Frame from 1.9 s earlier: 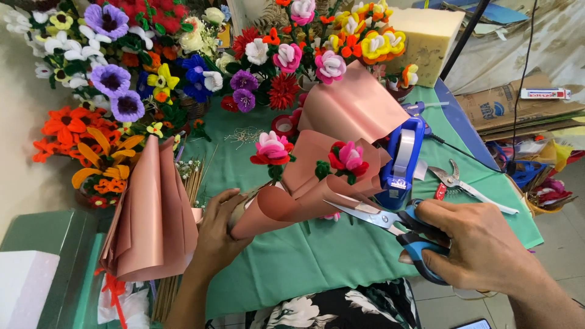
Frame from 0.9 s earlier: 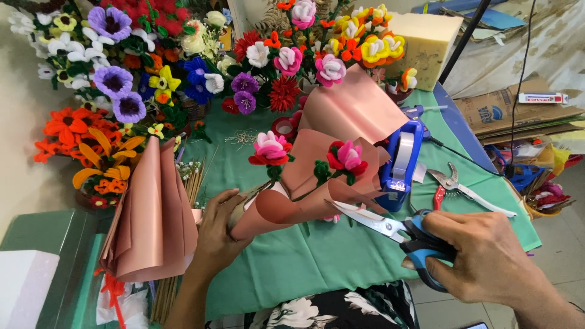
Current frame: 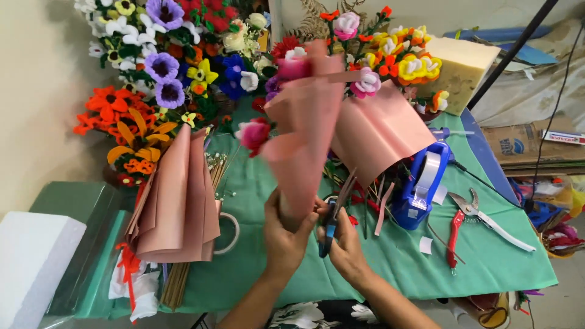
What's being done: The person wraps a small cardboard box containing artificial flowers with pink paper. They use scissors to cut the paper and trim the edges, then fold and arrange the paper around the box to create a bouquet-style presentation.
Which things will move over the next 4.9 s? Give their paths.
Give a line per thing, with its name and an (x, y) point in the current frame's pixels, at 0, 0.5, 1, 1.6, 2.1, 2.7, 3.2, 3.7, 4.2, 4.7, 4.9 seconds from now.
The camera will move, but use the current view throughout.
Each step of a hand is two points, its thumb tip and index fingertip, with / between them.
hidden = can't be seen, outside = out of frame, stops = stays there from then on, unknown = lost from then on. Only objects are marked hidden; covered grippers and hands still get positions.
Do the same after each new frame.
cardboard box bouquet with pink paper and flowers: (297, 151) (305, 168) (307, 187) (286, 208) (290, 213) (295, 221) (295, 223) stops
blue and black handled scissors: (333, 212) (349, 216) (342, 232) (414, 219) (411, 210) (414, 214) (417, 221) (421, 226) stops
left hand: (314, 213)/(282, 187) (295, 212)/(277, 196) (299, 234)/(289, 202) (271, 254)/(268, 215) (271, 261)/(267, 220) (272, 265)/(268, 216) (273, 269)/(268, 231) stops
right hand: (318, 228)/(317, 214) (334, 218)/(337, 208) (331, 227)/(328, 221) (412, 244)/(425, 232) (410, 230)/(430, 223) (415, 233)/(433, 226) (422, 240)/(441, 231) (428, 243)/(443, 239) (433, 243)/(449, 241) (437, 247)/(451, 244) (436, 247)/(451, 245)

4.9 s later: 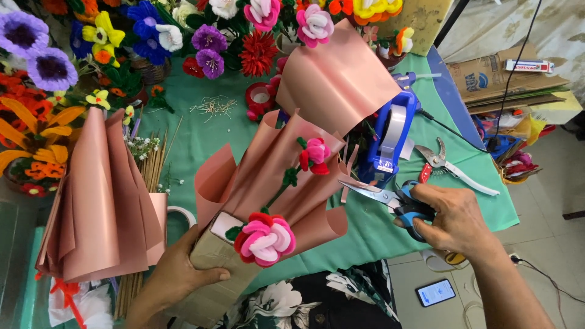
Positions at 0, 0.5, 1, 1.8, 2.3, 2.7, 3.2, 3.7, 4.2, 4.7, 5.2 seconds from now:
cardboard box bouquet with pink paper and flowers: (254, 216) (254, 218) (260, 221) (259, 223) (255, 221) (257, 223) (253, 222) (181, 188) (207, 129) (208, 136) (211, 133)
blue and black handled scissors: (392, 200) (391, 202) (392, 205) (391, 209) (388, 209) (388, 211) (402, 204) (387, 207) (353, 191) (348, 195) (346, 190)
left hand: (232, 273)/(222, 229) (231, 274)/(216, 228) (233, 276)/(209, 226) (234, 278)/(206, 230) (232, 279)/(205, 233) (230, 280)/(206, 232) (231, 278)/(209, 238) (204, 261)/(174, 229) (227, 184)/(197, 170) (226, 179)/(205, 169) (225, 186)/(218, 161)
right hand: (407, 219)/(422, 214) (396, 226)/(414, 218) (393, 231)/(419, 227) (391, 235)/(416, 234) (387, 235)/(414, 237) (387, 237)/(409, 234) (398, 231)/(411, 233) (388, 232)/(396, 234) (356, 205)/(371, 211) (354, 212)/(365, 210) (352, 207)/(359, 203)

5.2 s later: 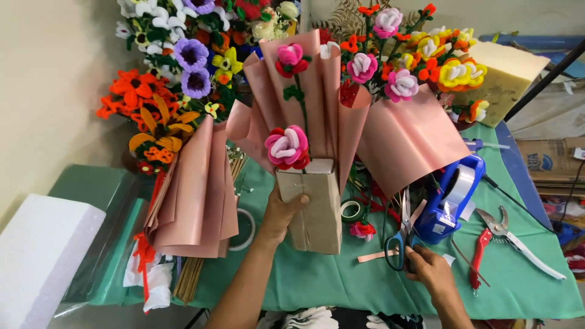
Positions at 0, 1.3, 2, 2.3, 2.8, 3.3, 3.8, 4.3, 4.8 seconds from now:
cardboard box bouquet with pink paper and flowers: (303, 151) (321, 152) (330, 174) (333, 173) (330, 177) (334, 181) (329, 179) (337, 173) (333, 175)
left hand: (306, 196)/(299, 175) (320, 199)/(313, 184) (330, 213)/(311, 182) (329, 215)/(311, 184) (308, 187)/(281, 151) (307, 174)/(279, 141) (327, 237)/(319, 206) (326, 231)/(321, 202) (300, 186)/(292, 164)
right hand: (407, 248)/(412, 247) (362, 234)/(381, 195) (346, 233)/(375, 199) (347, 229)/(364, 197) (346, 232)/(364, 202) (347, 238)/(363, 208) (347, 241)/(352, 209) (342, 242)/(350, 208) (342, 244)/(365, 214)

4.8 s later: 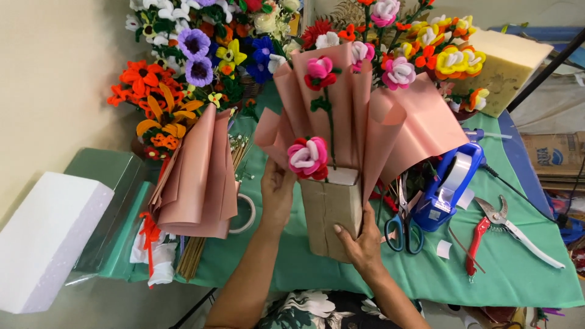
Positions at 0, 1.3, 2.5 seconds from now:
cardboard box bouquet with pink paper and flowers: (329, 157) (342, 156) (326, 130)
left hand: (295, 166)/(289, 146) (286, 194)/(289, 162) (313, 184)/(309, 160)
right hand: (337, 225)/(361, 198) (356, 223)/(350, 204) (322, 184)/(328, 158)

